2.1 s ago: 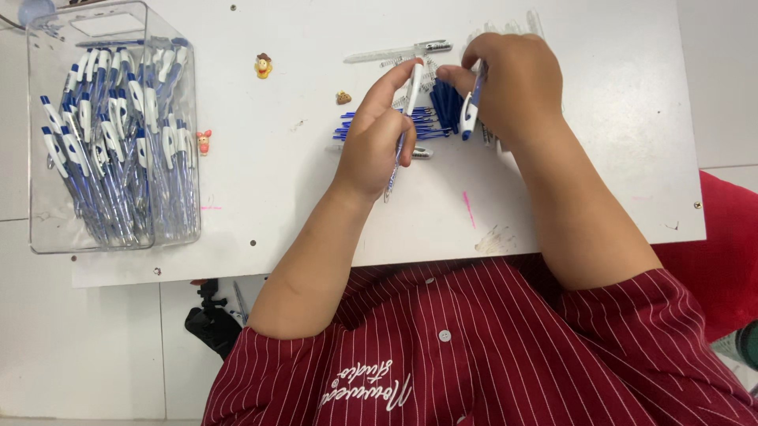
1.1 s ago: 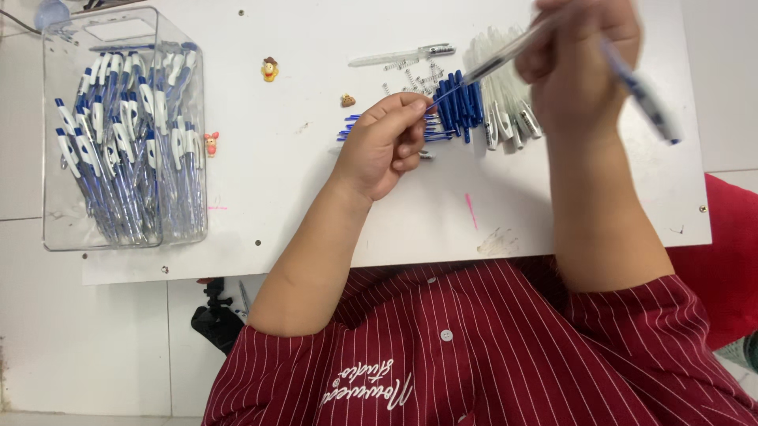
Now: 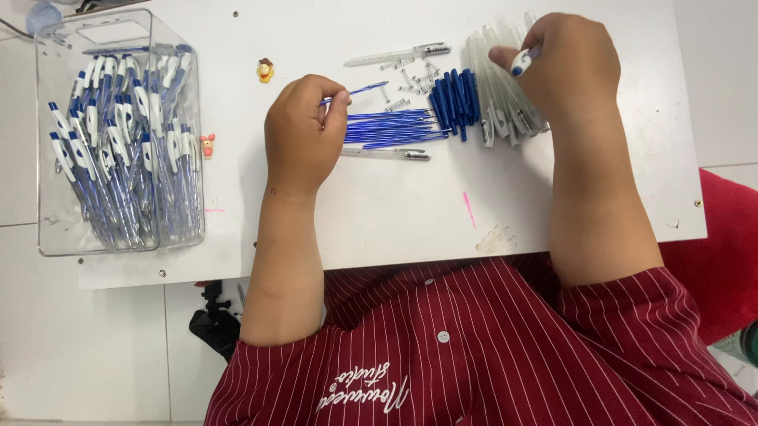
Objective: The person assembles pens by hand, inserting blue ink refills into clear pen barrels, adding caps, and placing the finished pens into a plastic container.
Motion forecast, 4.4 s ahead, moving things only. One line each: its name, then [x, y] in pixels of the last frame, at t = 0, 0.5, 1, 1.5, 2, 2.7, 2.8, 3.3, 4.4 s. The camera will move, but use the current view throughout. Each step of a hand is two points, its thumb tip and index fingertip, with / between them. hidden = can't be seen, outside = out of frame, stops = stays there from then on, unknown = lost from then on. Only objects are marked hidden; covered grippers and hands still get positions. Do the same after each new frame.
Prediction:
blue and white retractable pen: [527, 57] [430, 126] [439, 111] [515, 65] [506, 74] [498, 112] [489, 122] [516, 104] [483, 128]
clear pen with white clip: hidden hidden hidden hidden hidden [50, 101] [238, 79] [427, 142] [399, 112]
blue pen plunger: hidden hidden hidden hidden hidden hidden [315, 24] hidden [390, 48]
left hand: [338, 98]/[341, 104] [339, 97]/[345, 102] [356, 113]/[355, 108] [112, 143]/[111, 142] [126, 177]/[130, 179] [35, 130]/[20, 109] [188, 121]/[174, 102] [428, 132]/[440, 126] [404, 122]/[401, 101]
right hand: [491, 47]/[528, 57] [405, 91]/[406, 86] [423, 73]/[426, 60] [503, 19]/[503, 17] [499, 33]/[500, 29] [458, 49]/[456, 39] [433, 74]/[429, 53] [436, 71]/[445, 85] [409, 113]/[415, 109]

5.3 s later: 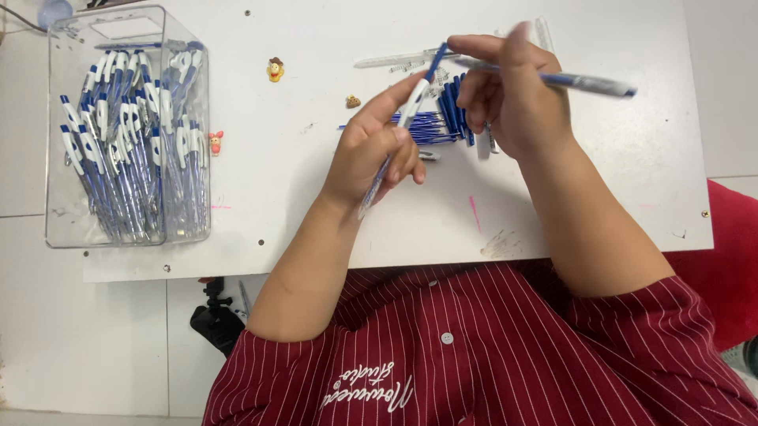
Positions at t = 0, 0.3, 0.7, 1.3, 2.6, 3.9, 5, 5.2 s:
blue and white retractable pen: [557, 79] [512, 113] [506, 121] [564, 51] [433, 198] [513, 94] [516, 83] [514, 83]
clear pen with white clip: [397, 136] [398, 138] [401, 135] [414, 156] [387, 164] hidden hidden hidden
blue pen plunger: [437, 60] [431, 51] [426, 49] [493, 70] hidden hidden hidden hidden
left hand: [409, 135]/[428, 74] [409, 129]/[420, 70] [411, 134]/[415, 65] [425, 145]/[444, 86] [357, 83]/[378, 114] [354, 99]/[356, 111] [125, 139]/[112, 140] [145, 164]/[133, 175]
right hand: [513, 33]/[451, 46] [444, 97]/[419, 72] [446, 96]/[418, 74] [494, 40]/[497, 38] [392, 175]/[377, 169] [505, 81]/[511, 67] [505, 53]/[521, 33] [505, 57]/[518, 36]

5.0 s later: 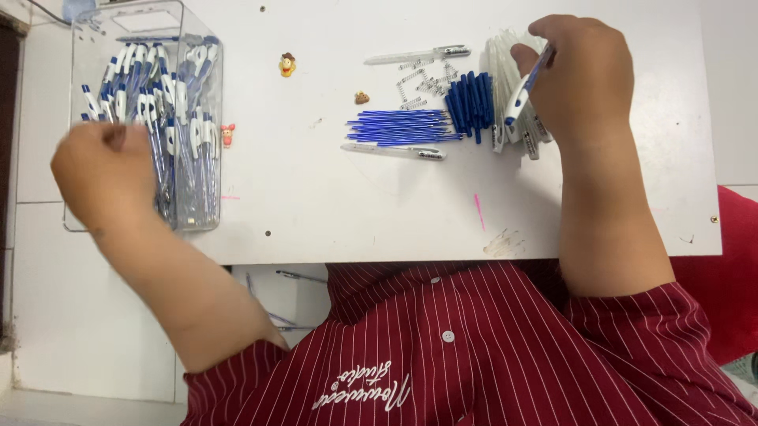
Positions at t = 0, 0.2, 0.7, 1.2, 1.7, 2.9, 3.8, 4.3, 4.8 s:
blue and white retractable pen: [529, 80] [528, 81] [535, 83] [531, 120] [557, 104] [541, 93] [519, 112] [558, 105] [609, 41]
clear pen with white clip: hidden hidden hidden [449, 122] [422, 104] [425, 131] [412, 131] [409, 134] [421, 152]
blue pen plunger: hidden hidden hidden [483, 66] [435, 38] [449, 65] [442, 52] [435, 51] [507, 44]
left hand: [145, 128]/[132, 128] [162, 153]/[151, 164] [128, 150]/[135, 160] [427, 151]/[426, 148] [427, 108]/[436, 91] [432, 133]/[439, 93] [418, 133]/[430, 72] [418, 141]/[429, 69] [430, 149]/[452, 86]
right hand: [519, 51]/[536, 31] [519, 55]/[533, 33] [531, 37]/[533, 30] [459, 79]/[449, 82] [478, 80]/[451, 61] [477, 56]/[451, 56] [445, 96]/[431, 76] [488, 49]/[458, 55] [530, 13]/[525, 34]

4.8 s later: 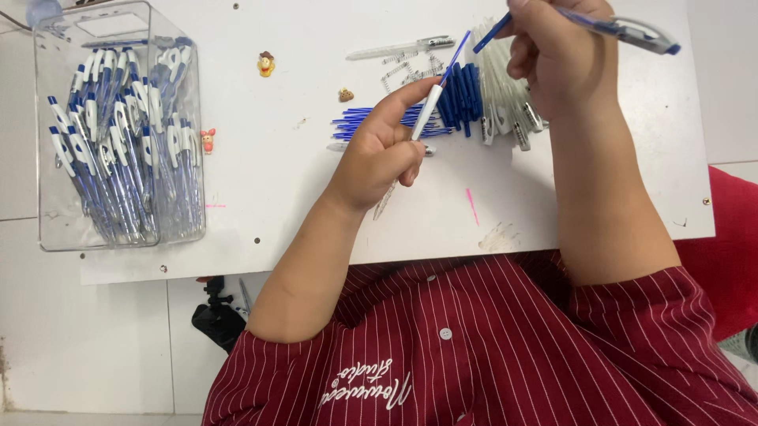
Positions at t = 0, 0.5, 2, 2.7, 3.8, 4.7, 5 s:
blue and white retractable pen: [598, 26] [503, 83] [428, 163] [629, 28] [521, 50] stops
clear pen with white clip: [409, 150] [408, 141] [346, 110] [536, 49] hidden hidden hidden
blue ink refill: [444, 80] [428, 67] hidden [392, 114] hidden hidden hidden
left hand: [418, 147]/[437, 81] [411, 138]/[423, 71] [338, 75]/[314, 62] [408, 105]/[404, 109] [377, 74]/[379, 77] [135, 148]/[116, 156] [132, 159]/[120, 167]
right hand: outside/[510, 22] [478, 63]/[485, 42] [383, 153]/[375, 117] outside/[550, 6] [500, 18]/[515, 44] [503, 28]/[521, 22] [516, 20]/[525, 24]

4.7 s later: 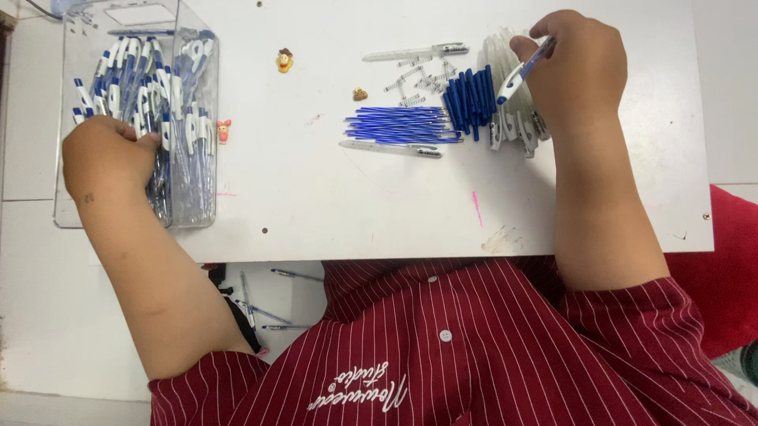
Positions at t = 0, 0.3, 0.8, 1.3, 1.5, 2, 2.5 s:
blue and white retractable pen: [529, 65] [535, 66] [521, 60] [558, 91] [527, 104] [497, 111] [544, 78]
blue and white retractable pen: hidden hidden hidden [115, 80] [354, 58] [420, 82] [420, 93]
left hand: [152, 136]/[133, 143] [148, 146]/[136, 154] [144, 163]/[125, 149] [139, 102]/[135, 82] [352, 79]/[365, 51] [423, 86]/[432, 63] [418, 108]/[426, 82]
right hand: [517, 40]/[535, 35] [529, 33]/[538, 37] [531, 29]/[535, 29] [526, 23]/[497, 12] [476, 59]/[461, 36] [436, 92]/[435, 76] [472, 60]/[452, 64]

